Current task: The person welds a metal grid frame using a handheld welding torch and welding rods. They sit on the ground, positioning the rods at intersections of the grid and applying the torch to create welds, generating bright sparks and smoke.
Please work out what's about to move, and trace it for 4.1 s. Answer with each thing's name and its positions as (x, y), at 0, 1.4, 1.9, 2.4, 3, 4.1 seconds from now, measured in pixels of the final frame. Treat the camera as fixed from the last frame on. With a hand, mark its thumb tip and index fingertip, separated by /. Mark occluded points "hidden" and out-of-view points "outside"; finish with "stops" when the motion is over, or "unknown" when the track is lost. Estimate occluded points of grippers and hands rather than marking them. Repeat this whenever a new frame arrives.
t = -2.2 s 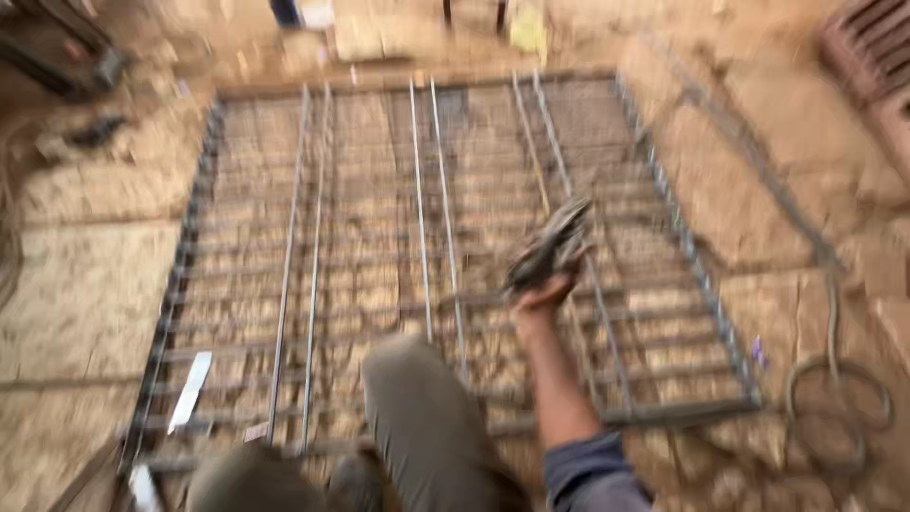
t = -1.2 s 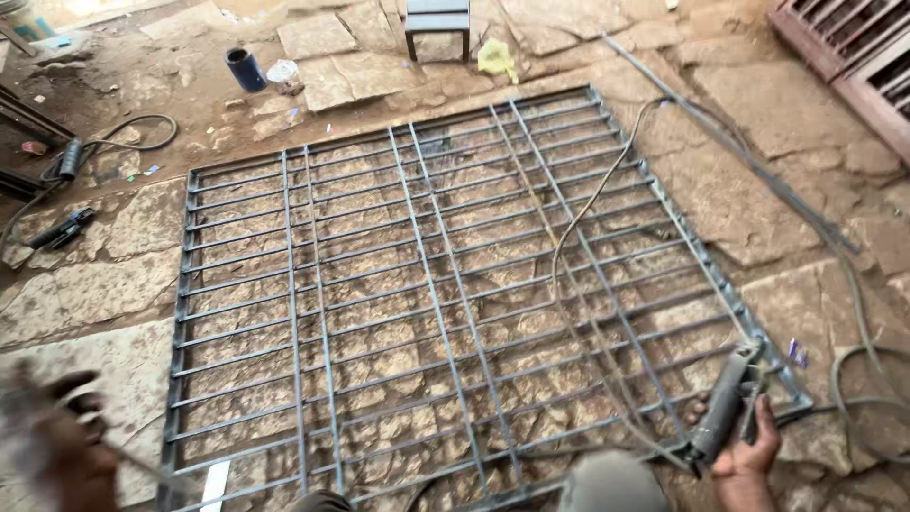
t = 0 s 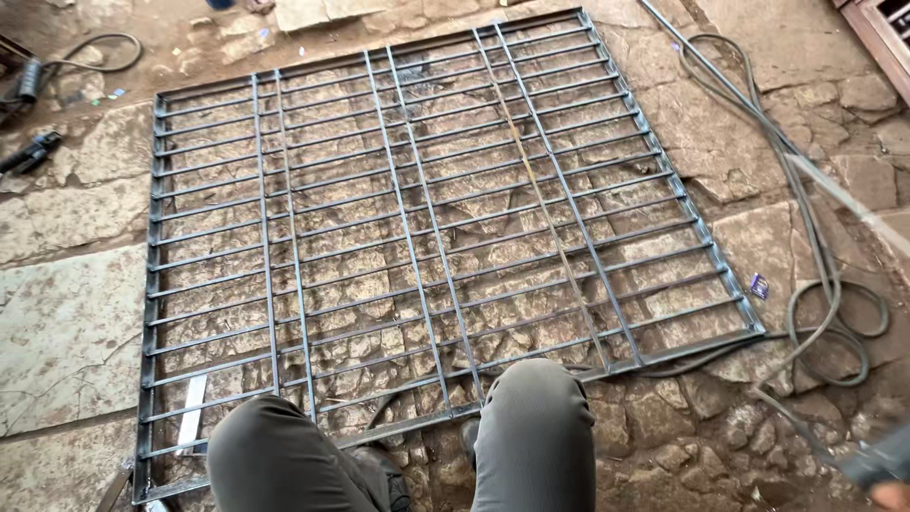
black welding electrode holder with cable: (882, 461) (522, 306) (517, 298) (502, 270) (482, 307) (465, 313)
bundle of spare welding rods: hidden (327, 310) (309, 317) (310, 321) (389, 264) (391, 286)
single welding electrode rod: (850, 203) (464, 243) (463, 233) (456, 213) (391, 244) (341, 284)
left hand: (63, 334)/(76, 321) (360, 303)/(368, 303) (335, 305)/(345, 307) (340, 306)/(350, 306) (404, 269)/(398, 274) (410, 270)/(414, 266)
right hand: (868, 369)/(814, 342) (511, 310)/(521, 291) (506, 295)/(518, 279) (488, 266)/(504, 250) (483, 307)/(485, 287) (461, 314)/(471, 314)

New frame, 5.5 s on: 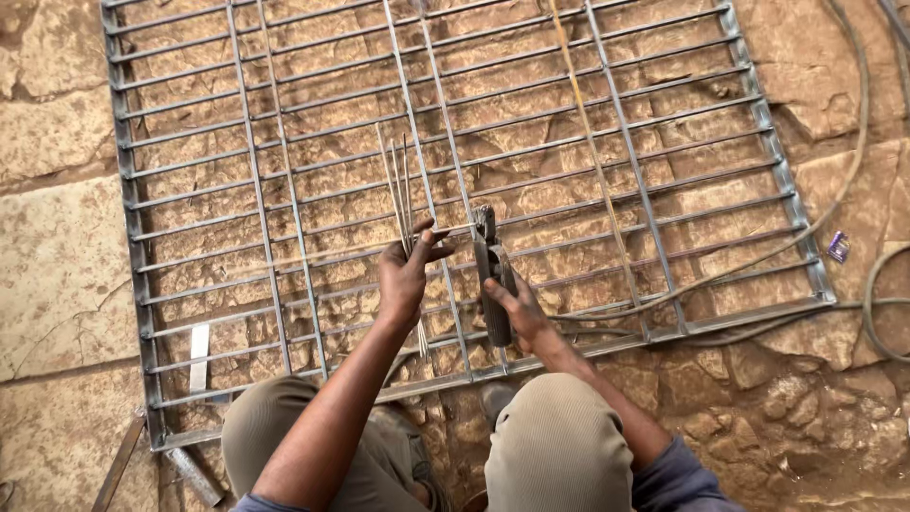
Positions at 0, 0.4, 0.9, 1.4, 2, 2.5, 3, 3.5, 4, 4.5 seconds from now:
black welding electrode holder with cable: (491, 274) (541, 246) (516, 227) (519, 222) (525, 223) (542, 219) (558, 225) (645, 222) (610, 240) (545, 228)
bundle of spare welding rods: (405, 242) (359, 225) (328, 250) (327, 252) (324, 249) (324, 249) (201, 308) (55, 367) (237, 292) (292, 221)
single welding electrode rod: (355, 252) (507, 133) (475, 156) (472, 154) (471, 153) (486, 146) (502, 151) (578, 139) (548, 162) (492, 158)
left hand: (429, 233)/(436, 226) (362, 217)/(368, 231) (353, 233)/(348, 226) (354, 233)/(347, 224) (352, 231)/(345, 222) (352, 230)/(345, 223) (220, 285)/(217, 281) (251, 223)/(240, 222) (297, 253)/(286, 251) (334, 203)/(331, 210)
right hand: (489, 280)/(486, 276) (536, 234)/(543, 225) (492, 228)/(531, 209) (495, 227)/(533, 206) (503, 220)/(527, 207) (527, 211)/(537, 208) (549, 212)/(554, 205) (638, 214)/(635, 207) (607, 231)/(605, 219) (532, 222)/(543, 206)

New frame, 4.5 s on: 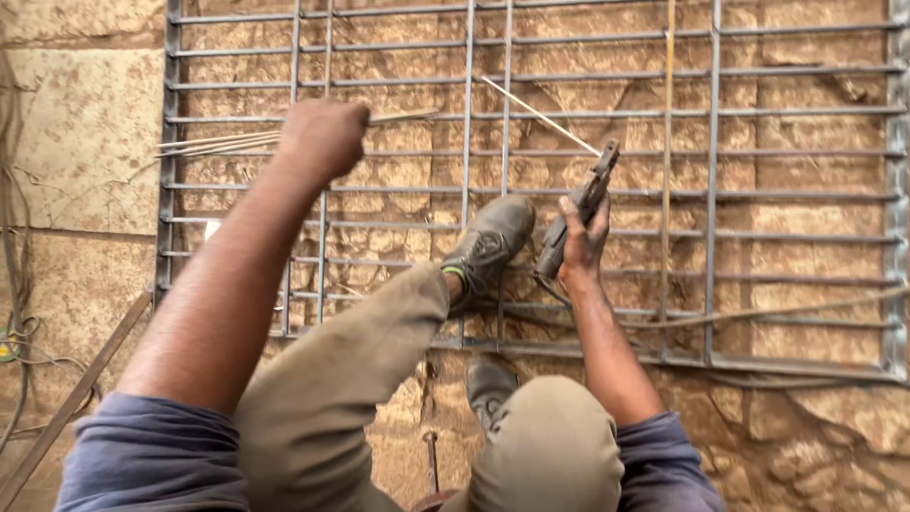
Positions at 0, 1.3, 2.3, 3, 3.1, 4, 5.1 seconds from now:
black welding electrode holder with cable: (579, 210) (570, 192) (572, 194) (573, 192) (573, 193) (600, 205) (606, 205)
bundle of spare welding rods: (306, 135) (312, 143) (311, 147) (312, 147) (311, 147) stops
single welding electrode rod: (540, 117) (536, 108) (536, 111) (539, 112) (539, 111) (571, 114) (574, 116)
left hand: (354, 126)/(350, 134) (352, 130)/(359, 134) (354, 137)/(359, 138) (353, 139)/(358, 138) (354, 139)/(357, 139) (356, 142)/(359, 144) (354, 147)/(358, 148)
right hand: (565, 200)/(583, 185) (546, 197)/(586, 167) (547, 195)/(585, 168) (552, 192)/(584, 170) (553, 191)/(580, 171) (585, 200)/(605, 182) (594, 196)/(607, 186)

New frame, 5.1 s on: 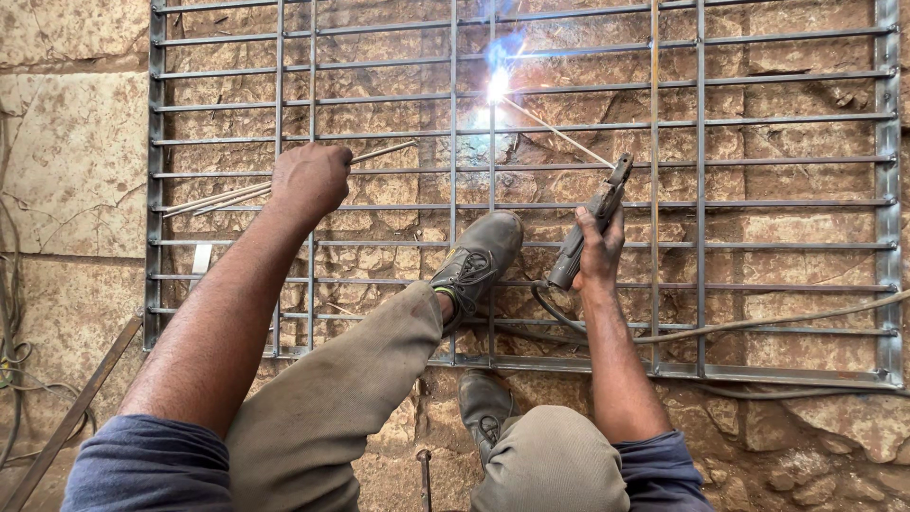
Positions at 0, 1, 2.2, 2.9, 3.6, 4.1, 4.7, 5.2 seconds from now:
black welding electrode holder with cable: (593, 220) (584, 261) (557, 285) (555, 285) (571, 282) (599, 291) stops
bundle of spare welding rods: (291, 179) (287, 181) (288, 182) (289, 183) (290, 182) (291, 185) (292, 185) (248, 189)
single welding electrode rod: (557, 132) (531, 166) (517, 203) (518, 205) (520, 200) (558, 194) (563, 207) (567, 212)
left hand: (336, 170)/(340, 170) (335, 173)/(336, 176) (337, 174)/(340, 175) (337, 176)/(338, 176) (341, 176)/(340, 177) (336, 176)/(339, 178) (343, 177)/(341, 178) (306, 169)/(309, 167)
right hand: (580, 213)/(594, 201) (568, 256)/(583, 234) (532, 296)/(574, 261) (530, 298)/(574, 257) (556, 286)/(576, 256) (580, 292)/(610, 263) (583, 293)/(601, 271) (586, 290)/(603, 270)

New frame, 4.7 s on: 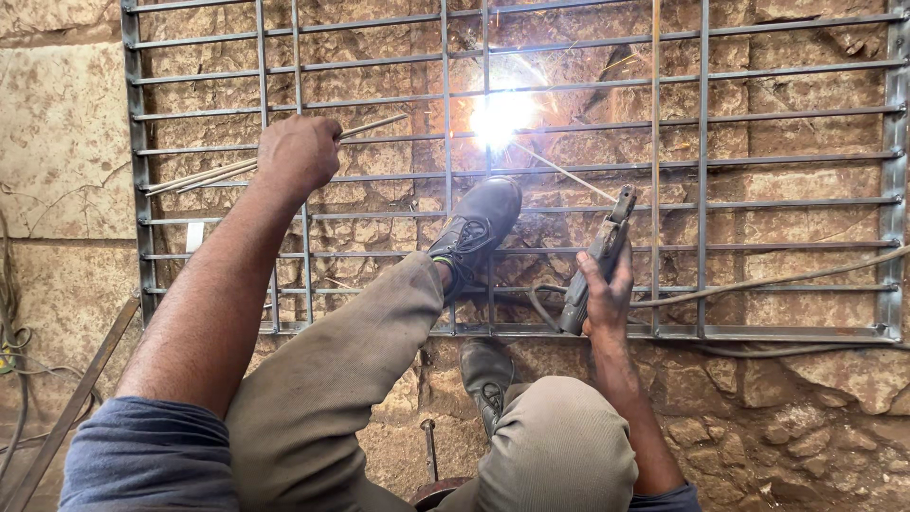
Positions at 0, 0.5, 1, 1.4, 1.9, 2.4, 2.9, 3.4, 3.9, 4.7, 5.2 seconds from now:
black welding electrode holder with cable: (600, 256) (603, 255) (610, 251) (612, 251) (581, 312) (570, 315) (561, 318) (551, 318) (580, 312) (604, 323) (602, 325)
bundle of spare welding rods: (280, 155) (234, 159) (158, 190) (265, 157) (277, 198) (289, 195) (289, 198) (288, 204) (293, 203) stops
single welding electrode rod: (562, 169) (565, 174) (574, 176) (571, 175) (522, 224) (520, 249) (507, 247) (493, 244) (522, 246) (552, 240) (554, 251)
left hand: (333, 145)/(331, 146) (293, 136)/(296, 134) (157, 270)/(144, 222) (271, 171)/(271, 145) (310, 174)/(305, 154) (321, 176)/(321, 152) (320, 180)/(319, 148) (328, 181)/(327, 154) (333, 180)/(332, 157) (327, 183)/(327, 161) (331, 190)/(333, 171)
right hand: (582, 256)/(601, 234) (585, 254)/(603, 233) (604, 243)/(608, 233) (606, 246)/(611, 236) (563, 323)/(584, 286) (547, 342)/(579, 297) (537, 352)/(584, 298) (524, 359)/(578, 295) (561, 333)/(587, 286) (576, 347)/(615, 307) (576, 349)/(615, 308)

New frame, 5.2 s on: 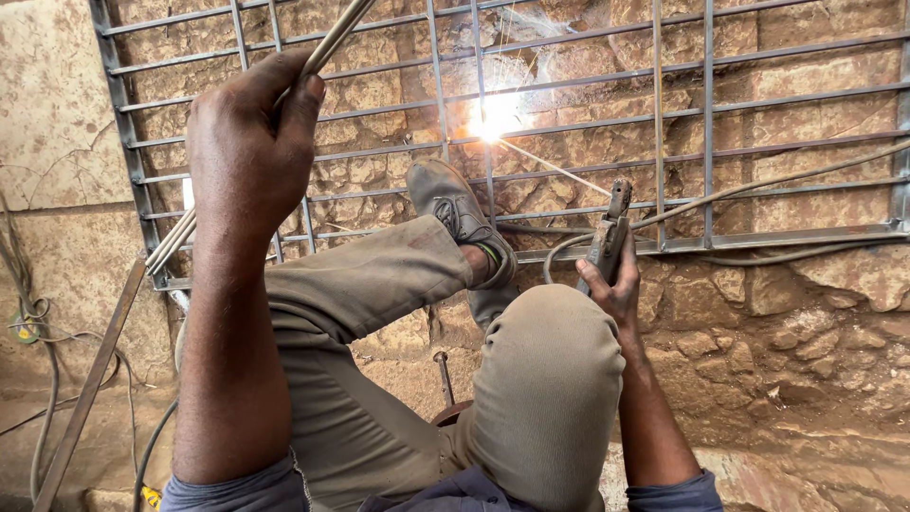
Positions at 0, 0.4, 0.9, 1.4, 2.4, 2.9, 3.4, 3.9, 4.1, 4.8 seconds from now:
black welding electrode holder with cable: (607, 239) (608, 238) (614, 238) (621, 232) (620, 113) (396, 130) (377, 156) (392, 160) (385, 154) (381, 153)
bundle of spare welding rods: (279, 102) (277, 103) (271, 106) (122, 102) (138, 42) outside outside outside outside outside
single welding electrode rod: (555, 168) (554, 168) (559, 172) (563, 168) outside (373, 25) (370, 74) (398, 38) (384, 65) (383, 67)
left hand: (311, 80)/(312, 62) (309, 80)/(305, 56) (298, 82)/(298, 60) (138, 112)/(138, 89) (130, 28)/(150, 9) outside outside outside outside outside
right hand: (582, 264)/(620, 221) (583, 265)/(621, 221) (598, 257)/(617, 225) (610, 245)/(617, 225) (628, 105)/(623, 103) (412, 148)/(388, 103) (389, 171)/(378, 134) (399, 177)/(394, 143) (402, 171)/(382, 135) (400, 172)/(386, 132)

